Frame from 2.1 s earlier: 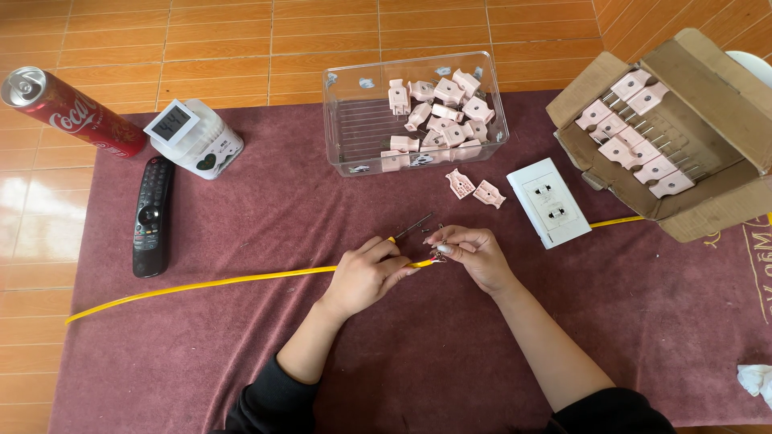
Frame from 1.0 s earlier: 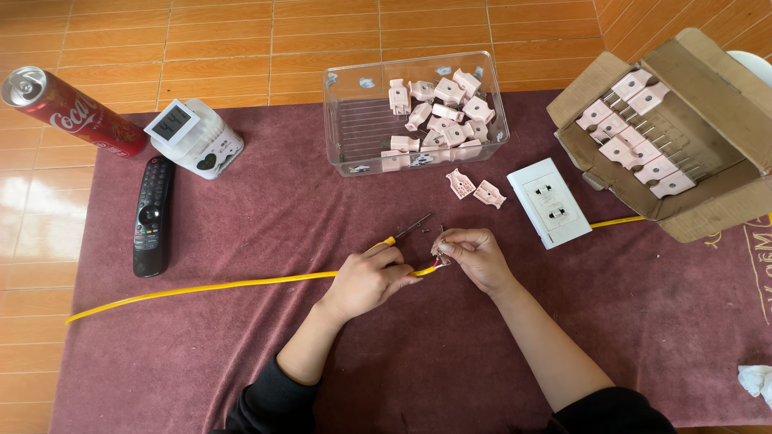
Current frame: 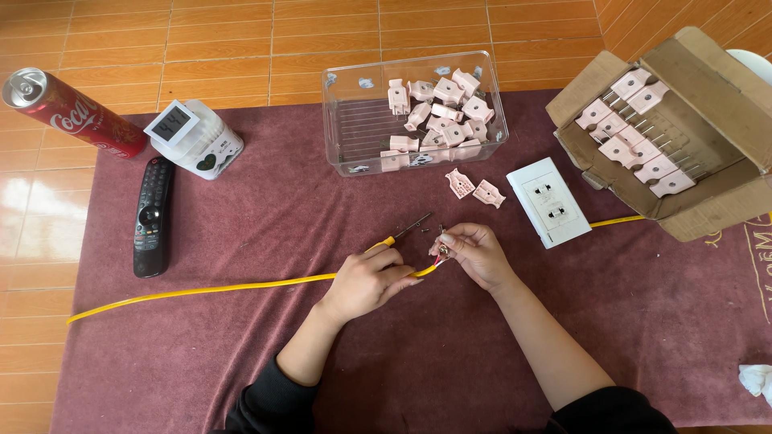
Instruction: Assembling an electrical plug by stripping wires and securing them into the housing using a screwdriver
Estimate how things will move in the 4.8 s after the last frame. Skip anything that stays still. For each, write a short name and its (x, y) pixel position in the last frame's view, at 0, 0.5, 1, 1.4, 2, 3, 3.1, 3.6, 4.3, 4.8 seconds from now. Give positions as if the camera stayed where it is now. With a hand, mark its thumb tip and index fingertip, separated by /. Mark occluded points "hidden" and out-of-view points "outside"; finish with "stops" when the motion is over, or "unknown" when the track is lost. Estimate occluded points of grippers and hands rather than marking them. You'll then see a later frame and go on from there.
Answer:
yellow and blue screwdriver: (388, 241) (388, 241) (388, 241) (388, 241) (388, 241) (388, 241) (388, 241) (388, 241) (380, 234) (373, 228)
metal plug pin: (442, 240) (438, 241) (438, 241) (438, 241) (437, 240) (435, 252) (435, 251) (437, 240) (431, 226) (432, 227)
left hand: (416, 280)/(408, 274) (414, 276)/(406, 270) (415, 280)/(406, 275) (414, 274)/(406, 271) (415, 278)/(406, 274) (414, 275)/(404, 271) (414, 275)/(404, 271) (417, 281)/(409, 275) (371, 246)/(382, 226) (376, 235)/(378, 223)
right hand: (446, 237)/(442, 238) (441, 242)/(436, 242) (442, 244)/(439, 239) (442, 239)/(440, 236) (440, 243)/(437, 237) (436, 249)/(435, 244) (435, 252)/(434, 246) (439, 241)/(438, 234) (434, 219)/(430, 214) (437, 219)/(435, 215)

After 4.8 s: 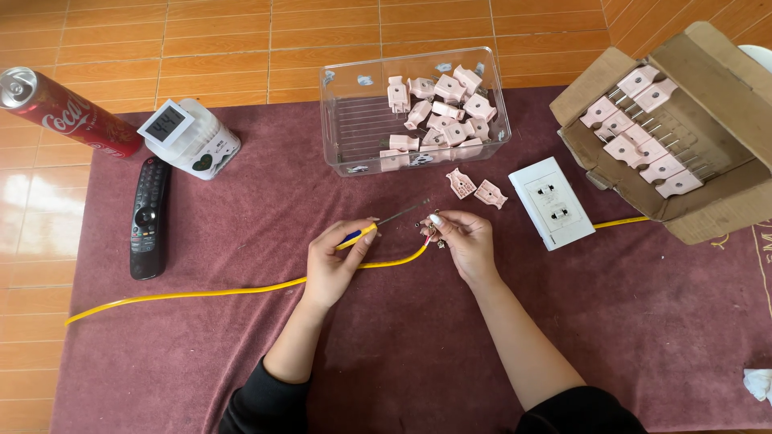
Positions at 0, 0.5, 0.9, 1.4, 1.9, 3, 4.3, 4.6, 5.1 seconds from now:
yellow and blue screwdriver: (372, 228) (373, 244) (370, 243) (367, 237) (369, 240) (372, 238) (379, 254) stops
metal plug pin: (432, 227) (431, 226) (431, 225) (429, 224) (429, 225) (431, 223) (418, 196) stops
metal plug pin: (442, 244) (442, 244) (442, 244) (442, 244) (442, 244) (442, 244) hidden (419, 241) (425, 227)
left hand: (374, 235)/(376, 223) (371, 243)/(374, 243) (366, 235)/(370, 248) (369, 243)/(373, 225) (362, 238)/(363, 210) (376, 246)/(372, 224) (380, 254)/(382, 247) stops
right hand: (436, 219)/(434, 214) (435, 216)/(433, 212) (435, 216)/(434, 211) (432, 216)/(431, 213) (432, 217)/(430, 214) (435, 213)/(433, 209) (422, 238)/(417, 230) (416, 256)/(415, 231) (427, 232)/(427, 223)

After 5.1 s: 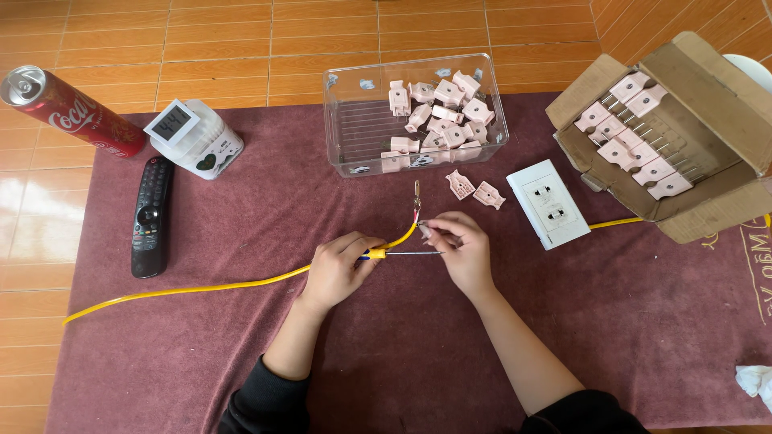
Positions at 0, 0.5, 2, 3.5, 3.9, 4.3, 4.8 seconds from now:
metal plug pin: (417, 194) (429, 210) (428, 218) (428, 217) hidden hidden hidden
left hand: (381, 251)/(382, 245) (386, 259)/(384, 257) (388, 264)/(384, 262) (392, 263)/(389, 256) (377, 249)/(375, 236) (371, 243)/(375, 247) (360, 235)/(368, 251)
right hand: (428, 230)/(427, 221) (442, 218)/(442, 212) (439, 214)/(441, 208) (441, 217)/(439, 213) (440, 219)/(440, 212) (433, 222)/(432, 219) (430, 222)/(428, 218)

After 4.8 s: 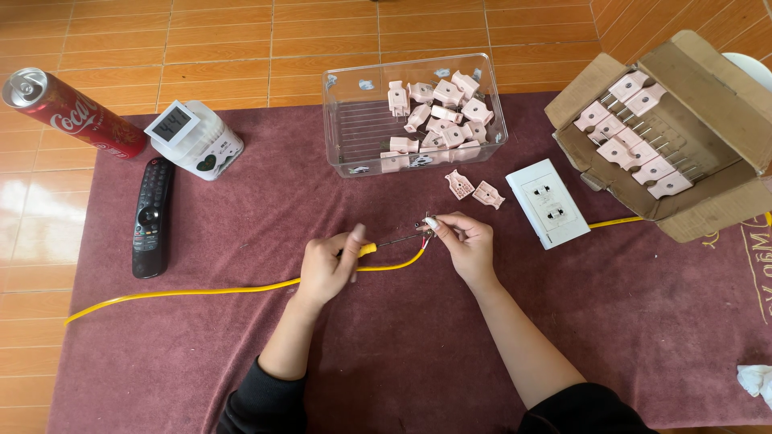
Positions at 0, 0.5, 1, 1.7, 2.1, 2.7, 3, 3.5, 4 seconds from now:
yellow and blue screwdriver: (370, 247) (375, 239) (376, 239) (375, 239) (348, 226) stops
pink plug housing half: (458, 184) (458, 184) (458, 184) (458, 184) (458, 184) (455, 186) (446, 199) (456, 209) (455, 208)
metal plug pin: hidden hidden hidden hidden (430, 213) (411, 198) stops
left hand: (360, 235)/(368, 251) (374, 246)/(382, 233) (376, 246)/(375, 219) (377, 246)/(384, 240) (398, 263)/(395, 249) (383, 247)/(387, 241) stops
right hand: (430, 222)/(428, 218) (438, 218)/(435, 214) (435, 219)/(435, 214) (440, 216)/(439, 211) (440, 217)/(440, 210) (432, 214)/(449, 191) (436, 215)/(459, 188) (448, 218)/(451, 195) (439, 212)/(443, 188)

